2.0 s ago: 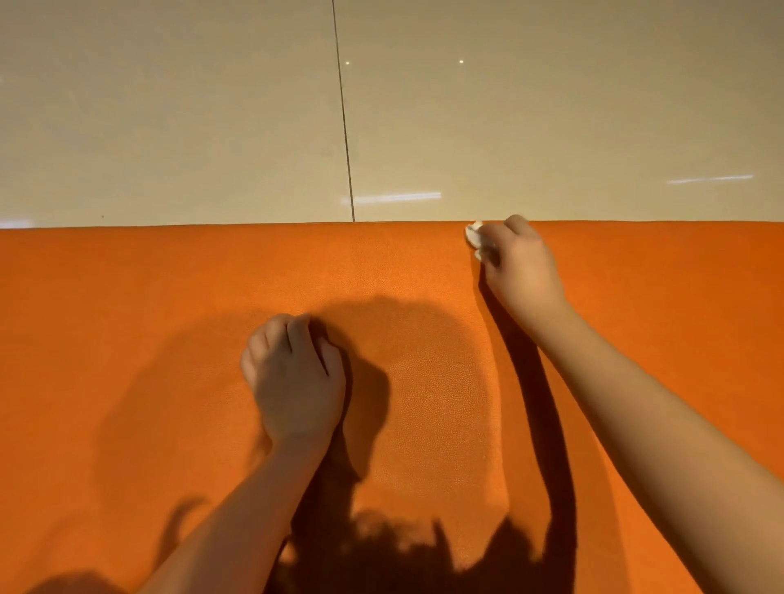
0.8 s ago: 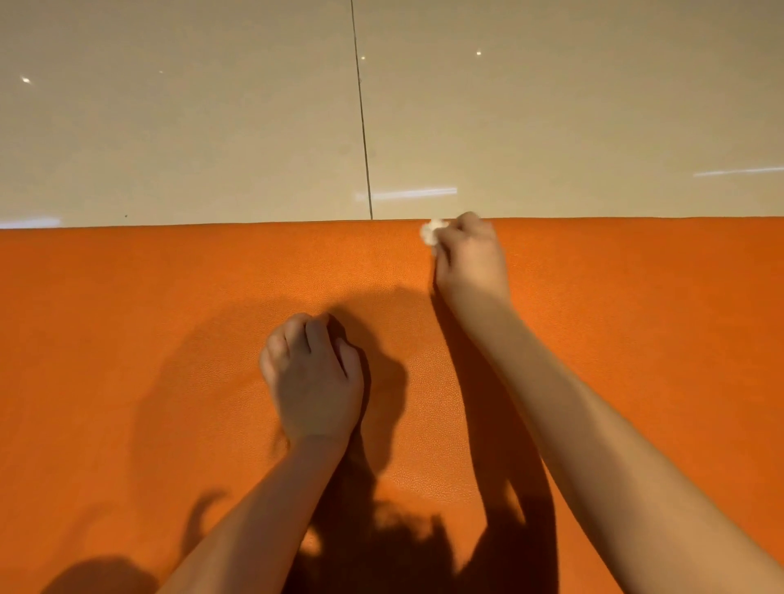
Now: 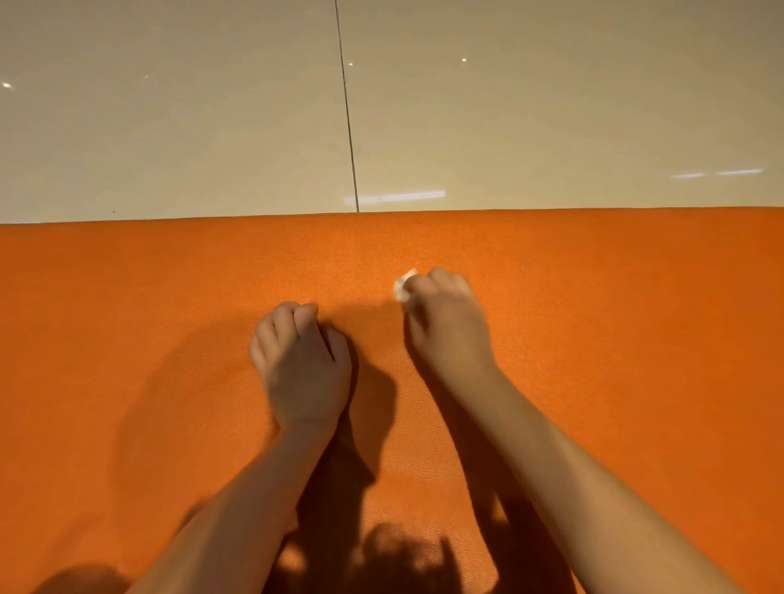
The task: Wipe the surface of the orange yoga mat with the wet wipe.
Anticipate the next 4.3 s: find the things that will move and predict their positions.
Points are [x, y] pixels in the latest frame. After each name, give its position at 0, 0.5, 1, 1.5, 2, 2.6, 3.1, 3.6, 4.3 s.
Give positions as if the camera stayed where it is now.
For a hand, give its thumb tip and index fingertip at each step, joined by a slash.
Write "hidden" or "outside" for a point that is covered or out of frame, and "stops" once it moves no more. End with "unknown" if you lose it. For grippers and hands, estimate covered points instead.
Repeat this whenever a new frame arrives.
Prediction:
crumpled white wet wipe: [403, 285] [420, 318] [452, 337] [408, 407] [413, 446] [417, 514] [479, 514] [424, 584] outside
left hand: [322, 328]/[310, 315] [323, 331]/[309, 315] [320, 327]/[305, 312] [330, 410]/[317, 365] [331, 405]/[320, 359] [325, 457]/[319, 402] [321, 482]/[316, 423] outside/[308, 507] outside/[298, 523]
right hand: [416, 305]/[410, 296] [432, 338]/[435, 338] [459, 358]/[460, 348] [420, 426]/[413, 405] [429, 463]/[422, 425] [435, 528]/[419, 480] [490, 533]/[486, 506] outside/[433, 555] outside

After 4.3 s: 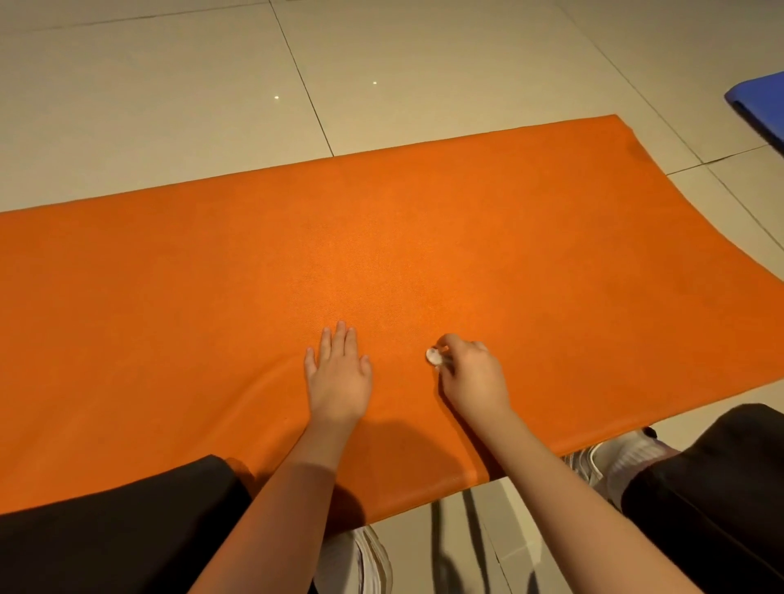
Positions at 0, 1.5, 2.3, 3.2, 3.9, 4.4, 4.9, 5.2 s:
crumpled white wet wipe: [435, 356] [423, 420] [395, 449] [363, 434] [331, 451] [316, 442] [370, 398] [343, 396]
left hand: [360, 350]/[346, 321] [359, 411]/[346, 375] [354, 441]/[343, 398] [303, 449]/[294, 405] [276, 477]/[267, 426] [274, 470]/[265, 424] [269, 437]/[250, 393] [271, 440]/[255, 398]
right hand: [445, 359]/[441, 349] [435, 421]/[439, 383] [410, 452]/[406, 424] [379, 441]/[378, 386] [341, 458]/[339, 435] [324, 450]/[325, 422] [383, 409]/[385, 379] [356, 399]/[356, 361]

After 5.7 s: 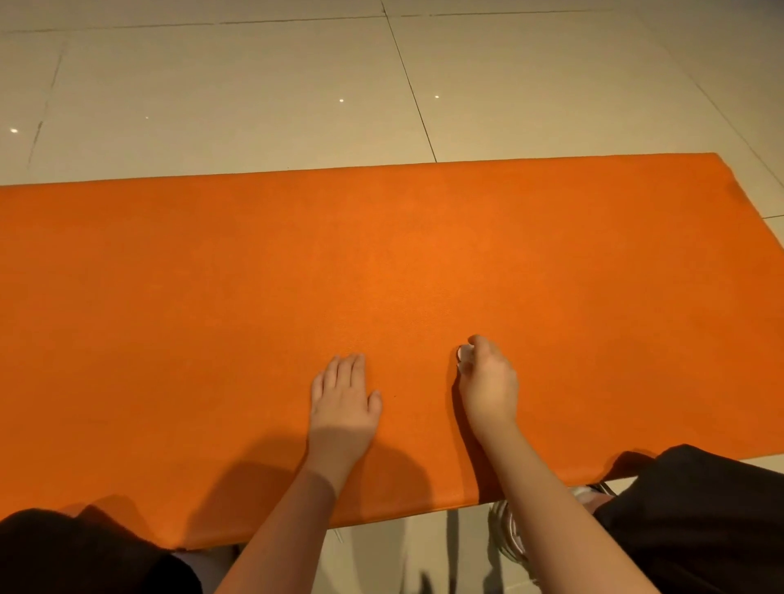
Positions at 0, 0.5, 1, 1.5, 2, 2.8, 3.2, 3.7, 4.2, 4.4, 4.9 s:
crumpled white wet wipe: [464, 355] [438, 343] [435, 331] [452, 304] [442, 281] [427, 271] [421, 248] [421, 221] [421, 194] [399, 205] [402, 198]
left hand: [379, 387]/[360, 356] [369, 359]/[351, 324] [366, 356]/[349, 331] [356, 313]/[340, 293] [354, 310]/[337, 291] [346, 250]/[326, 235] [339, 253]/[326, 241] [341, 252]/[329, 242] [341, 250]/[328, 241] [340, 249]/[327, 239] [337, 249]/[325, 231]
right hand: [472, 359]/[472, 353] [445, 371]/[440, 353] [432, 336]/[435, 307] [456, 308]/[461, 282] [440, 281]/[443, 277] [430, 270]/[431, 269] [424, 247]/[426, 248] [422, 221]/[424, 222] [421, 192]/[424, 197] [399, 211]/[400, 211] [402, 195]/[406, 201]

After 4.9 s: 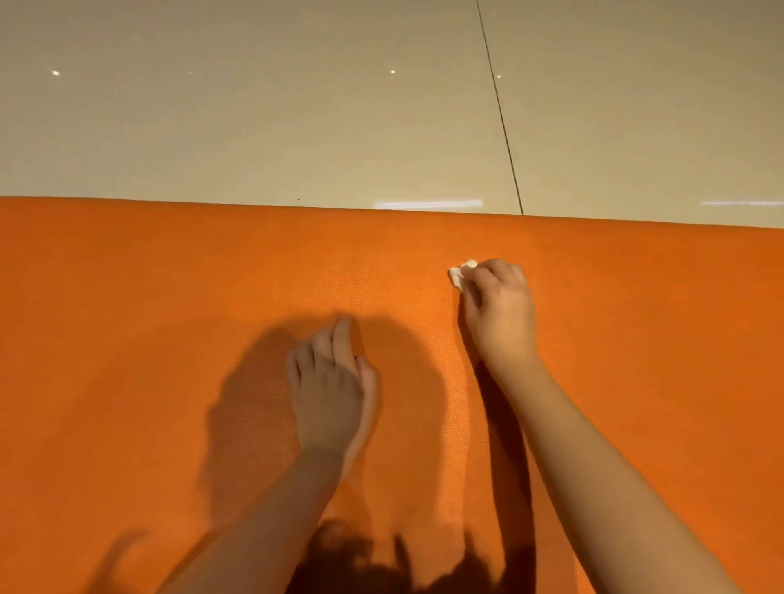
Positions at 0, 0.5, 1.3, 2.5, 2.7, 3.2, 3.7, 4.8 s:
crumpled white wet wipe: [461, 274] [460, 262] [359, 235] [388, 308] [387, 318] [386, 367] [418, 376] [417, 451]
left hand: [347, 355]/[333, 317] [347, 308]/[323, 271] [344, 306]/[319, 270] [312, 377]/[290, 335] [308, 379]/[289, 337] [308, 376]/[289, 332] [308, 376]/[287, 329] [295, 455]/[287, 399]
right hand: [462, 273]/[466, 278] [462, 264]/[462, 255] [371, 236]/[354, 216] [399, 310]/[392, 287] [396, 325]/[396, 287] [398, 373]/[390, 335] [424, 382]/[448, 328] [429, 456]/[438, 415]

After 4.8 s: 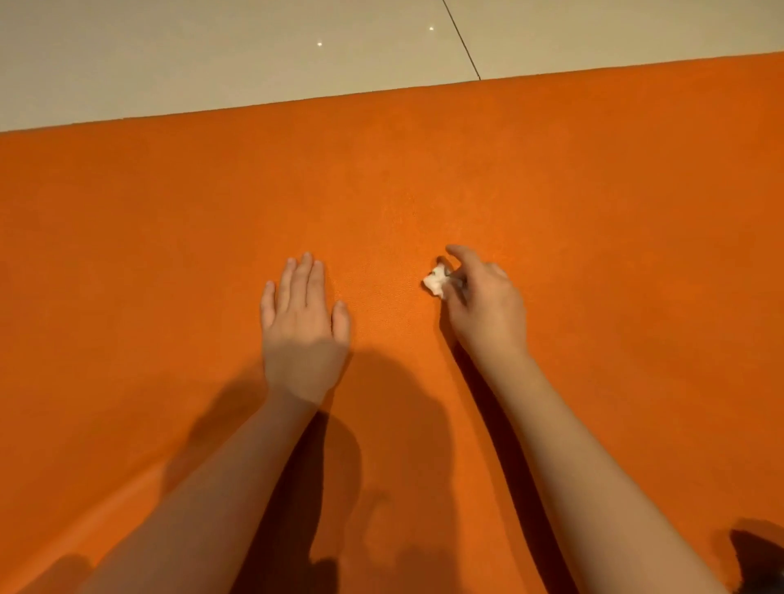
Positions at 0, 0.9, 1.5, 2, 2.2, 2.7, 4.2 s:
crumpled white wet wipe: [437, 280] [409, 358] [428, 369] [399, 444] [444, 430] [418, 504] [432, 569]
left hand: [334, 301]/[313, 263] [344, 342]/[323, 301] [337, 385]/[319, 337] [327, 421]/[310, 368] [326, 430]/[311, 378] [321, 438]/[307, 387] [283, 520]/[271, 450]
right hand: [449, 281]/[449, 244] [409, 355]/[416, 335] [444, 368]/[437, 325] [415, 444]/[398, 412] [461, 434]/[449, 398] [438, 500]/[428, 473] [459, 568]/[454, 541]

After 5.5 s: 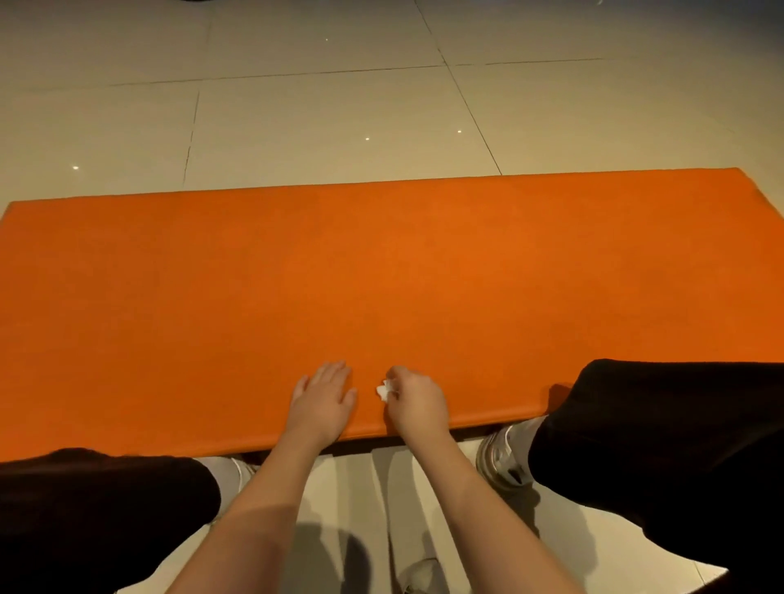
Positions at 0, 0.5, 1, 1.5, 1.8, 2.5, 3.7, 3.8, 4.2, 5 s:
crumpled white wet wipe: [386, 391] [409, 380] [408, 366] [377, 366] [407, 350] [402, 324] [398, 283] [386, 284] [385, 274] [385, 255]
left hand: [352, 383]/[346, 357] [353, 383]/[347, 356] [339, 369]/[327, 343] [341, 369]/[329, 344] [336, 357]/[325, 333] [332, 327]/[322, 313] [326, 282]/[314, 268] [326, 282]/[314, 268] [327, 279]/[314, 266] [318, 247]/[307, 239]
right hand: [397, 388]/[391, 377] [416, 372]/[418, 365] [418, 360]/[420, 350] [386, 364]/[383, 352] [417, 348]/[420, 341] [408, 325]/[415, 301] [401, 287]/[410, 270] [389, 288]/[394, 274] [390, 276]/[392, 265] [388, 253]/[387, 257]

